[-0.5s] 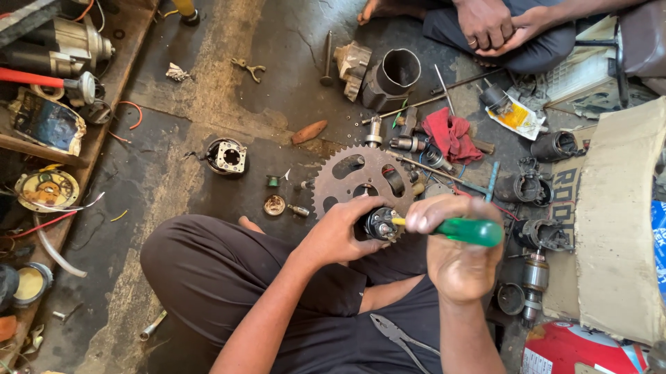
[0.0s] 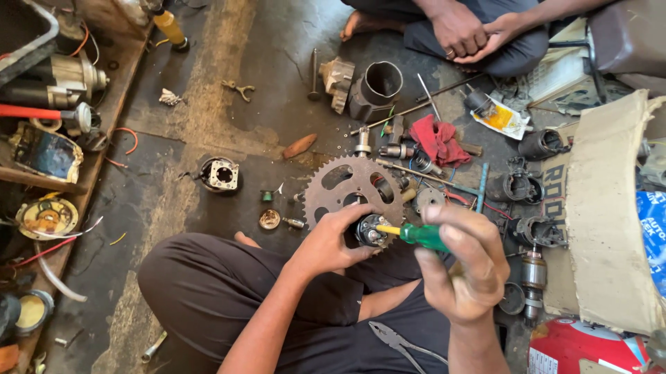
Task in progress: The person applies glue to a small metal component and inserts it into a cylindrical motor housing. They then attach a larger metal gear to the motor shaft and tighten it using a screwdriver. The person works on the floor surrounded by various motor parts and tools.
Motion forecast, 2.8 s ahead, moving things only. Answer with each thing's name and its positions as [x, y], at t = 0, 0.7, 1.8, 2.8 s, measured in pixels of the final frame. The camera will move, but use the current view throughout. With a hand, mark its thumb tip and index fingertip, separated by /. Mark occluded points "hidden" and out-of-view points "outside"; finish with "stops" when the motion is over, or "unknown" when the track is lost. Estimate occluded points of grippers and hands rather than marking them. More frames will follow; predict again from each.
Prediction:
right hand: [420, 242]/[449, 228] [422, 249]/[434, 223] [423, 241]/[442, 214] [414, 223]/[430, 184]

